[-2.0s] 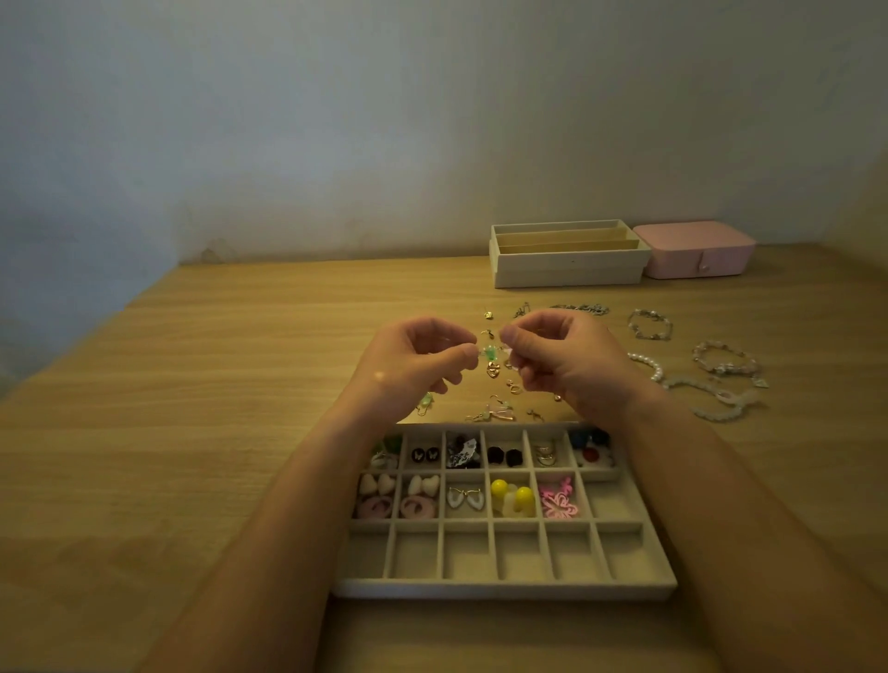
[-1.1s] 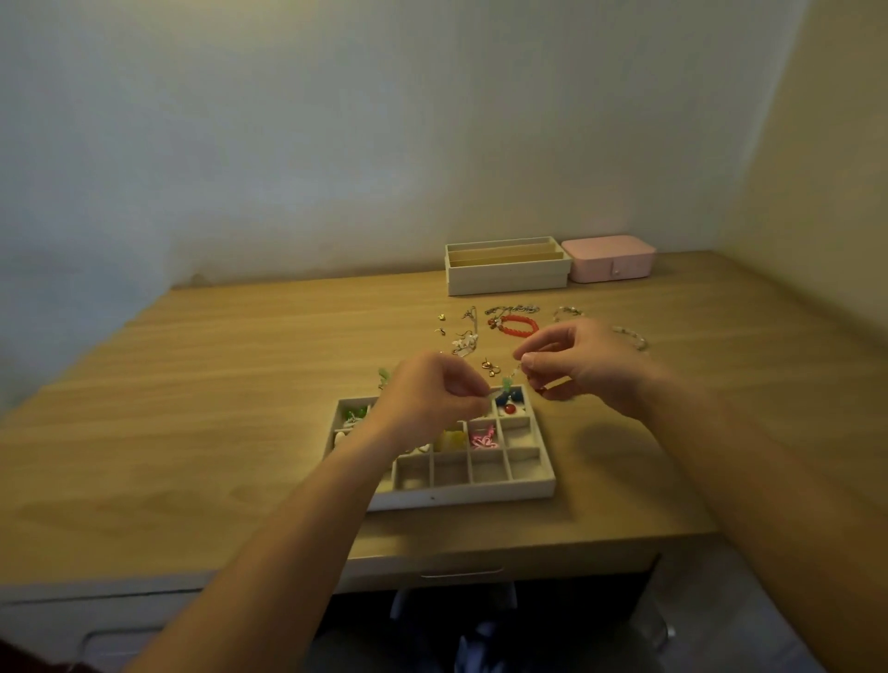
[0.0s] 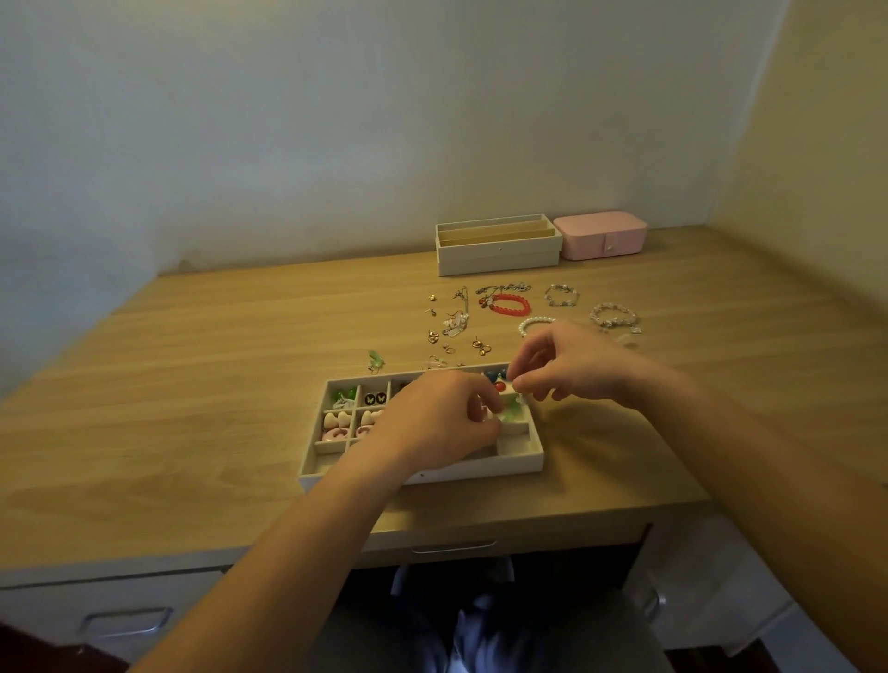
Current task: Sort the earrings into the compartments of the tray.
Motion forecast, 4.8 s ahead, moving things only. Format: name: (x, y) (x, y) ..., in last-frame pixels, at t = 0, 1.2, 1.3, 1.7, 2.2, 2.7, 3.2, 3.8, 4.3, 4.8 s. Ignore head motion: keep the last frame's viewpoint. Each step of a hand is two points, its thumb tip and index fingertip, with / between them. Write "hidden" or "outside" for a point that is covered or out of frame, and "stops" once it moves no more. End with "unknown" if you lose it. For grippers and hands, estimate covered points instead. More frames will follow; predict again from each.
green drop earring: (375, 361) (375, 361) (375, 361) (375, 361) (375, 361) (377, 366) (392, 339) (432, 321) (451, 316) (463, 320)
left hand: (504, 418)/(505, 404) (491, 402)/(504, 399) (483, 397)/(498, 398) (480, 398)/(503, 400) (454, 372)/(471, 374) (379, 350)/(377, 349) (399, 346)/(388, 352) (436, 303)/(434, 309) (441, 324)/(444, 311) (449, 319)/(442, 305)
right hand: (511, 385)/(509, 383) (497, 404)/(497, 397) (495, 405)/(496, 399) (504, 387)/(497, 400) (480, 364)/(471, 378) (413, 316)/(395, 324) (412, 313)/(399, 315) (438, 322)/(431, 320) (469, 320)/(458, 321) (487, 333)/(477, 325)

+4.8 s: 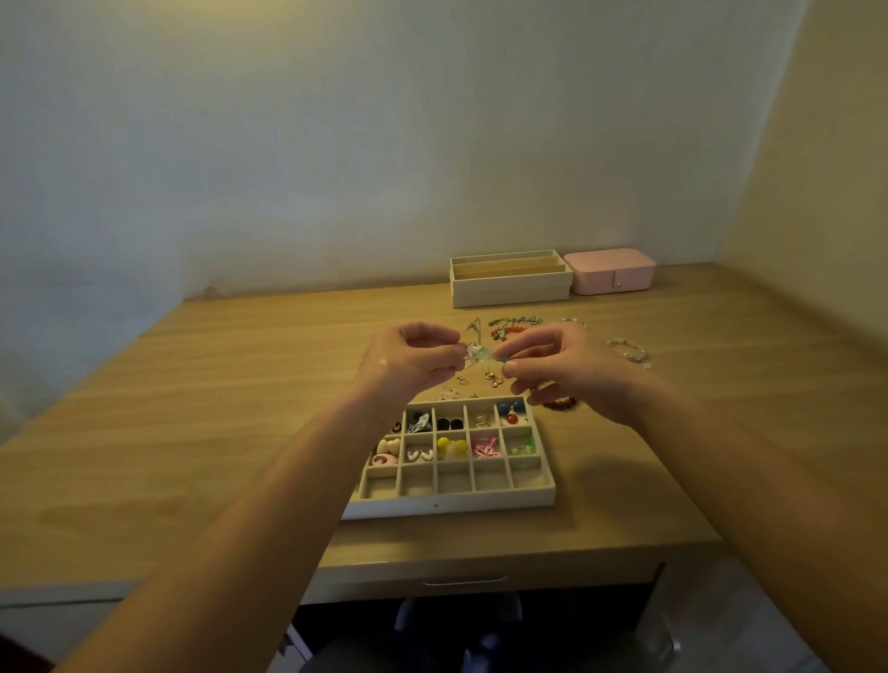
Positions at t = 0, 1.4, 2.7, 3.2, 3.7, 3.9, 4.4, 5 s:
green drop earring: (479, 354) (514, 441) (515, 443) (516, 443) (517, 444) (517, 444) (460, 437) (460, 437)
left hand: (466, 353)/(459, 339) (500, 413)/(501, 396) (506, 411)/(515, 402) (486, 420)/(515, 427) (494, 428)/(527, 431) (491, 425)/(523, 424) (492, 431)/(514, 434) (429, 408)/(425, 409)
right hand: (501, 367)/(492, 359) (527, 434)/(521, 435) (533, 411)/(518, 424) (525, 418)/(506, 431) (526, 419)/(514, 432) (530, 417)/(513, 430) (528, 415)/(517, 419) (475, 390)/(474, 393)

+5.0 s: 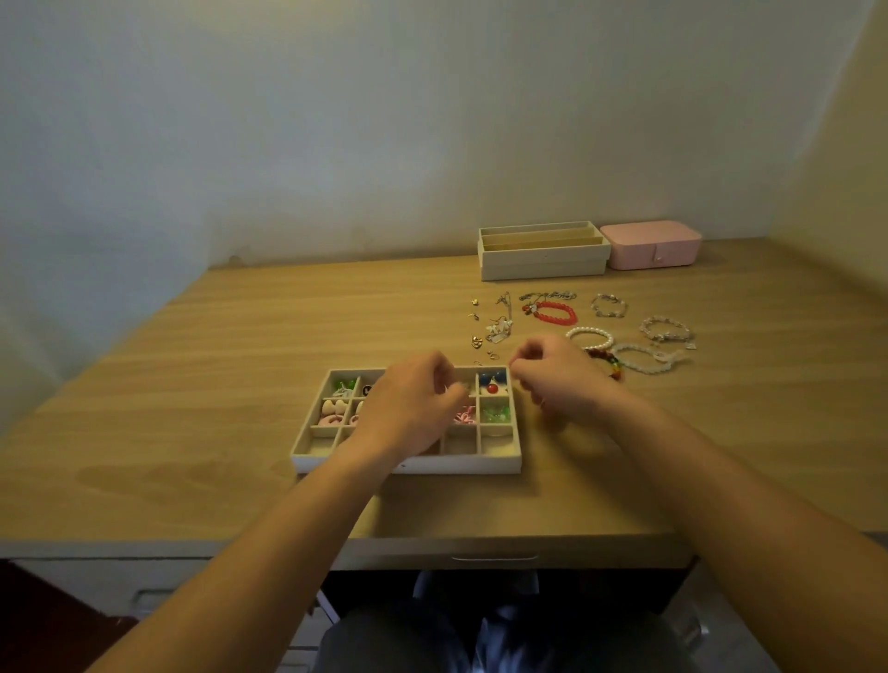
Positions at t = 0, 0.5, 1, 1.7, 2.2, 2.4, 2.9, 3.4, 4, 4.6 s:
gold hoop earring with dark bead: (524, 350) (521, 348) (513, 332) (493, 302) (480, 305) (450, 316) (364, 348) (314, 416) (318, 433) (334, 448)
left hand: (462, 382)/(458, 383) (480, 330)/(487, 329) (475, 315)/(479, 313) (492, 298)/(495, 291) (481, 304)/(480, 297) (470, 299)/(469, 294) (367, 361)/(365, 347) (318, 418)/(314, 411) (317, 430)/(319, 422) (330, 432)/(326, 423)
right hand: (509, 365)/(508, 369) (519, 336)/(518, 334) (504, 320)/(502, 323) (503, 300)/(490, 298) (487, 310)/(483, 293) (471, 296)/(463, 285) (369, 345)/(358, 340) (328, 409)/(315, 413) (331, 428)/(321, 436) (336, 437)/(322, 448)

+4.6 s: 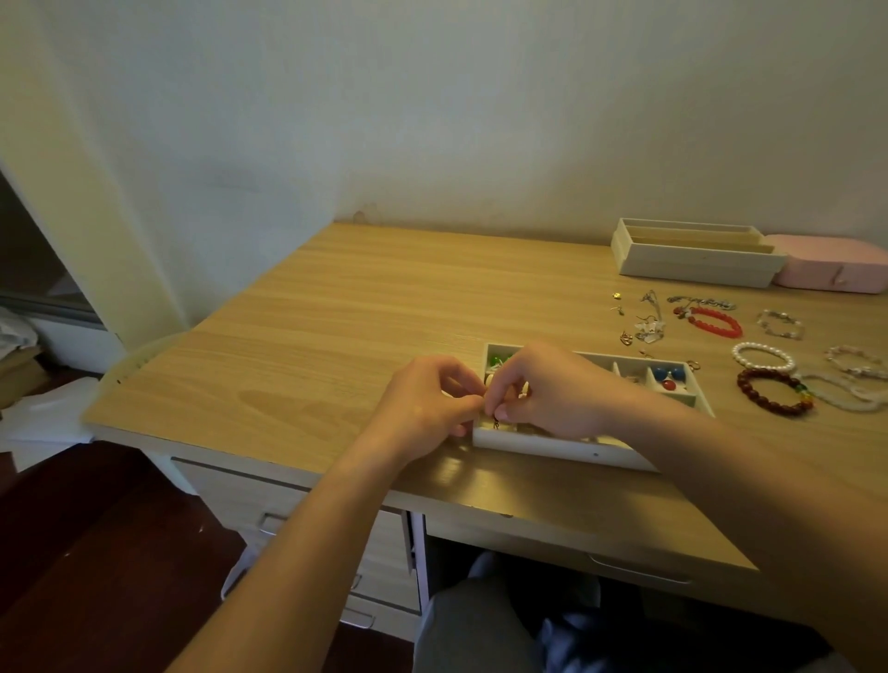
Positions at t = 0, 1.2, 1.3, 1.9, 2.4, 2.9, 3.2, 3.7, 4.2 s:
compartment tray: (591, 411) (591, 411) (591, 411) (591, 411) (591, 411) (580, 425) stops
small gold ring earring: hidden hidden hidden hidden hidden (672, 374) (672, 374) (665, 377) (670, 308)
left hand: (486, 404)/(483, 393) (457, 400)/(496, 401) (452, 402)/(503, 406) (470, 375)/(511, 386) (630, 332)/(648, 314) (634, 343)/(654, 338) (615, 330)/(636, 325) (618, 327)/(636, 325) (671, 310)/(674, 300)
right hand: (494, 409)/(481, 418) (520, 393)/(516, 408) (518, 391)/(502, 406) (546, 363)/(521, 377) (724, 324)/(700, 329) (687, 338)/(671, 329) (665, 346)/(660, 342) (658, 373)/(659, 374) (672, 306)/(659, 303)

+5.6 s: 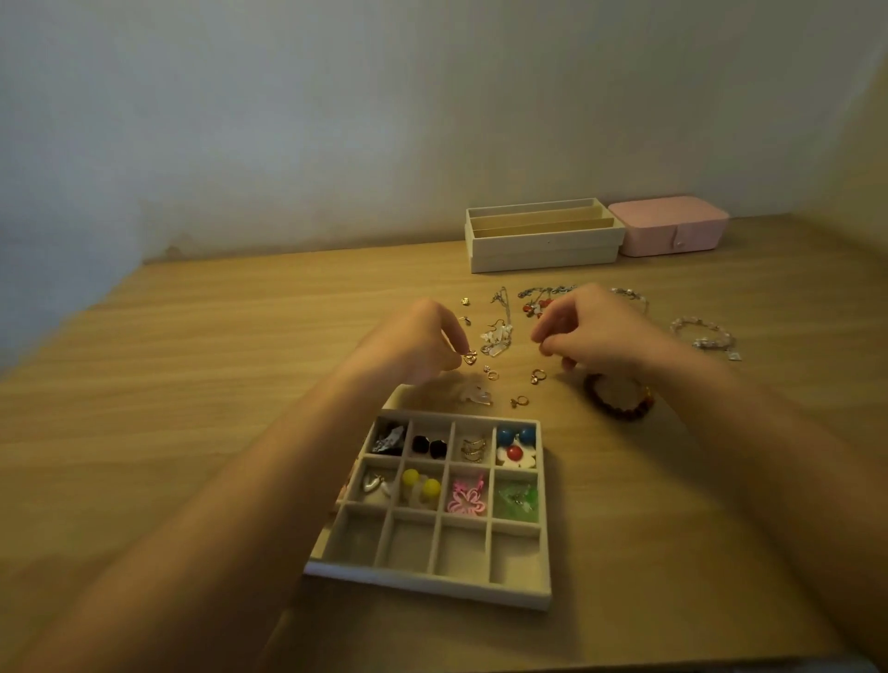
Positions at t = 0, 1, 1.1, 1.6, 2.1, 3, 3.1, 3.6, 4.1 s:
compartment tray: (402, 500) (402, 500) (402, 500) (402, 500) (402, 500) (402, 500) (402, 500) (416, 504) (423, 499)
gold hoop earring with dark bead: (538, 376) (507, 344) (504, 339) (399, 346) (279, 392) (251, 440) (267, 441) (285, 482) (307, 542)
left hand: (456, 356)/(471, 350) (494, 335)/(504, 337) (500, 330)/(509, 337) (393, 352)/(397, 329) (272, 400)/(273, 367) (229, 438)/(226, 419) (230, 439)/(227, 424) (281, 494)/(270, 482) (296, 502)/(280, 487)
right hand: (541, 341)/(528, 339) (514, 350)/(504, 346) (505, 342)/(497, 335) (412, 367)/(406, 351) (283, 388)/(279, 361) (255, 426)/(245, 430) (270, 418)/(262, 422) (291, 474)/(270, 476) (296, 533)/(276, 538)

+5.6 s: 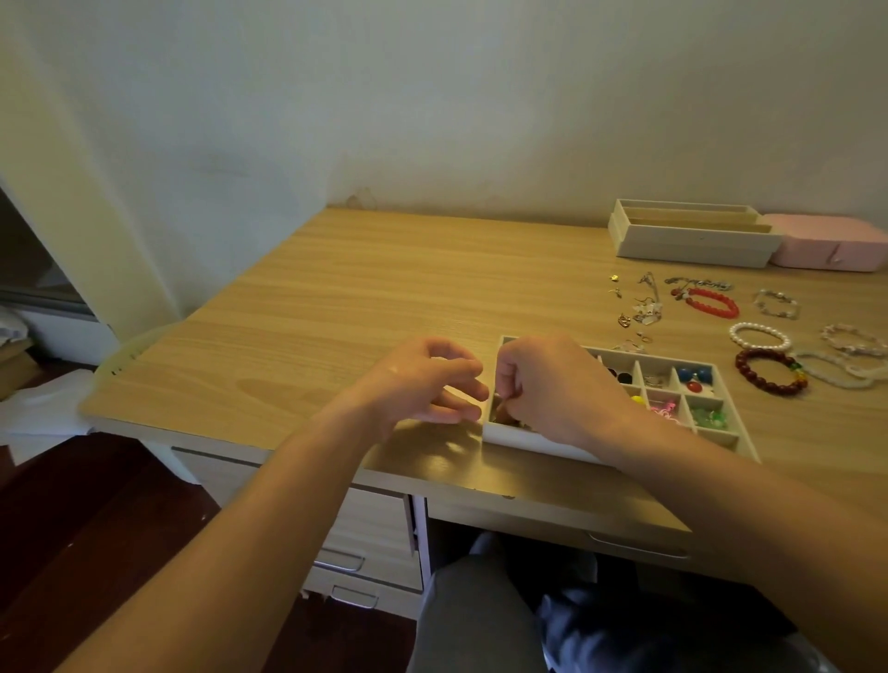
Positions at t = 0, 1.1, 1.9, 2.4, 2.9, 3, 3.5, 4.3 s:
gold charm earring: (624, 321) (624, 321) (624, 321) (624, 321) (624, 321) (625, 322) (628, 325) (619, 282)
left hand: (483, 366)/(481, 370) (468, 392)/(502, 414) (514, 340)/(531, 324) (584, 303)/(596, 301) (592, 301)/(605, 305) (590, 297)/(603, 301) (586, 312)/(597, 315) (617, 294)/(621, 285)
right hand: (516, 396)/(504, 399) (537, 388)/(510, 394) (619, 328)/(602, 325) (680, 295)/(663, 296) (624, 302)/(617, 300) (620, 306)/(615, 303) (620, 310)/(611, 309) (627, 280)/(616, 271)

